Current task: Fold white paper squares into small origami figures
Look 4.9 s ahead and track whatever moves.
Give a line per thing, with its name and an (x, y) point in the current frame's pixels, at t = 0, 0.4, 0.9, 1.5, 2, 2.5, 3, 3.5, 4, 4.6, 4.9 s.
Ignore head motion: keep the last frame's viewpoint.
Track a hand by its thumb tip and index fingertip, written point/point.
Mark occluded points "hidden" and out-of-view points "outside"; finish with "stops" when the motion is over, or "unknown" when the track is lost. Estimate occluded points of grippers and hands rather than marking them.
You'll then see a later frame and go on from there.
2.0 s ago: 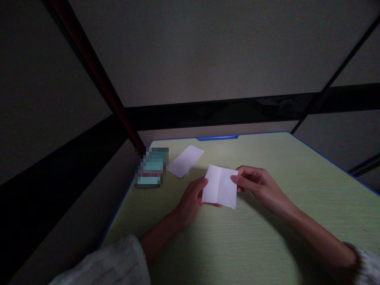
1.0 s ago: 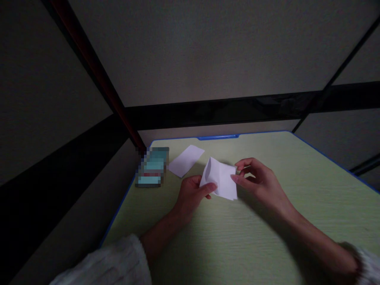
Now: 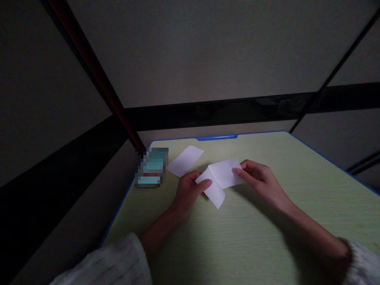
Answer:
creased white origami paper: (217, 178) (221, 175) (220, 166) (228, 173) (214, 189) (225, 203) (223, 205) (224, 206) (222, 201) (223, 205) (221, 204)
left hand: (212, 181)/(207, 185) (202, 173)/(197, 171) (197, 170)/(197, 168) (204, 182)/(205, 179) (203, 171)/(201, 170) (213, 181)/(207, 182) (217, 185)/(213, 182) (217, 185)/(214, 188) (215, 184)/(219, 179) (213, 181)/(222, 184) (221, 189)/(221, 186)
right hand: (234, 170)/(236, 176) (242, 162)/(248, 170) (241, 165)/(243, 167) (244, 166)/(245, 156) (223, 195)/(224, 192) (225, 179)/(218, 183) (220, 185)/(219, 188) (220, 186)/(219, 187) (222, 180)/(218, 182) (223, 179)/(222, 187) (223, 184)/(220, 183)

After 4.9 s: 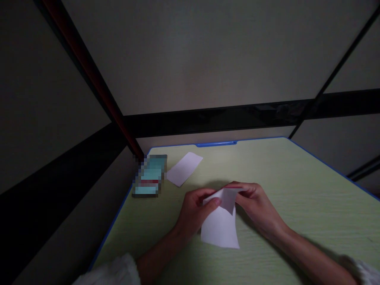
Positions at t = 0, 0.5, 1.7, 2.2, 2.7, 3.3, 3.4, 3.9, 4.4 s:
creased white origami paper: (221, 217) (222, 213) (221, 209) (223, 210) (229, 213) (227, 214) (226, 214) (226, 219) (225, 228)
left hand: (222, 200)/(222, 196) (217, 198)/(218, 202) (215, 196)/(218, 185) (218, 199)/(220, 187) (216, 195)/(221, 196) (214, 193)/(213, 207) (214, 193)/(211, 208) (214, 196)/(212, 209) (217, 198)/(209, 209)
right hand: (223, 195)/(220, 194) (223, 198)/(222, 186) (223, 190)/(214, 181) (225, 189)/(217, 184) (225, 187)/(221, 189) (226, 189)/(229, 195) (228, 187)/(229, 195) (225, 195)/(235, 186) (221, 196)/(223, 195)

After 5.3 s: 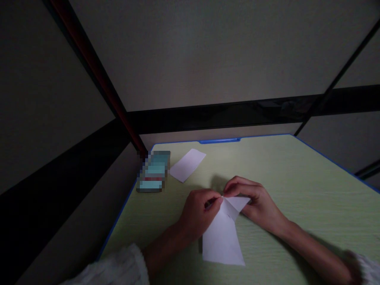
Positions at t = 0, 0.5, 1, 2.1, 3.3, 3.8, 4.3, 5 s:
creased white origami paper: (223, 230) (222, 229) (224, 232) (227, 223) (227, 218) (228, 218) (223, 218) (223, 216)
left hand: (220, 199)/(223, 206) (219, 197)/(223, 209) (224, 201)/(228, 197) (221, 199)/(221, 188) (220, 193)/(215, 190) (222, 197)/(225, 188) (218, 195)/(221, 184) (218, 193)/(217, 191)
right hand: (227, 201)/(224, 204) (227, 202)/(223, 202) (224, 193)/(226, 197) (220, 200)/(226, 196) (223, 196)/(225, 199) (228, 189)/(226, 184) (235, 195)/(226, 194) (238, 194)/(225, 194)

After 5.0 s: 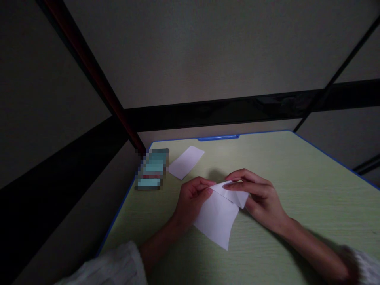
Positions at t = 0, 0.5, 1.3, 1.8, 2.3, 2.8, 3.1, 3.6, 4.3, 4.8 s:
creased white origami paper: (220, 212) (219, 209) (222, 212) (231, 221) (229, 222) (232, 220) (233, 222) (231, 221) (232, 228) (232, 233)
left hand: (216, 190)/(215, 188) (216, 187)/(213, 187) (218, 192)/(217, 194) (224, 199)/(217, 209) (222, 193)/(214, 207) (223, 195)/(217, 208) (226, 199)/(224, 210) (221, 196)/(223, 204) (225, 198)/(229, 205) (228, 199)/(227, 206)
right hand: (236, 191)/(223, 191) (239, 192)/(219, 189) (222, 193)/(229, 197) (225, 191)/(231, 201) (226, 183)/(229, 199) (230, 193)/(226, 192) (231, 193)/(228, 194) (229, 199)/(218, 193) (223, 191)/(227, 194) (224, 189)/(230, 198)

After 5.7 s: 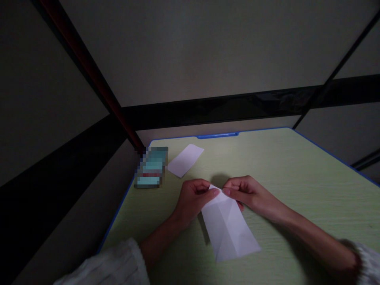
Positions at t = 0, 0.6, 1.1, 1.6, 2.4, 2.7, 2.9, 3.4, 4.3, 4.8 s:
creased white origami paper: (227, 226) (226, 224) (223, 226) (232, 228) (231, 192) (220, 173) (223, 175) (225, 182) (229, 189) (229, 190)
left hand: (222, 191)/(217, 195) (217, 187)/(215, 195) (224, 198)/(212, 206) (224, 194)/(212, 209) (226, 204)/(222, 216) (214, 182)/(218, 193) (215, 184)/(221, 193) (214, 183)/(215, 183) (220, 192)/(224, 179) (211, 181)/(221, 186)
right hand: (219, 194)/(227, 203) (218, 194)/(227, 200) (220, 193)/(227, 202) (221, 189)/(226, 200) (229, 184)/(231, 162) (233, 174)/(239, 161) (221, 189)/(221, 181) (222, 183)/(222, 197) (226, 180)/(225, 194) (224, 182)/(226, 197)

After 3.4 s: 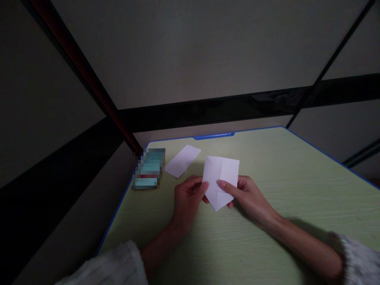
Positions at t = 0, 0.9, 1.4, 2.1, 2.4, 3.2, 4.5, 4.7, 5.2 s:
creased white origami paper: (220, 180) (225, 188) (224, 189) (223, 180) (223, 178) (224, 179) (225, 182) (225, 185) (226, 186)
left hand: (209, 183)/(211, 182) (216, 191)/(220, 178) (206, 180)/(217, 184) (203, 174)/(218, 188) (217, 187)/(217, 193) (207, 184)/(213, 182) (210, 180)/(212, 187) (206, 175)/(215, 187) (216, 185)/(219, 193)
right hand: (217, 182)/(218, 196) (221, 179)/(220, 193) (219, 181)/(221, 195) (222, 177)/(227, 195) (220, 178)/(223, 194) (214, 186)/(222, 200) (217, 184)/(216, 187) (217, 185)/(215, 191) (216, 188)/(218, 184)

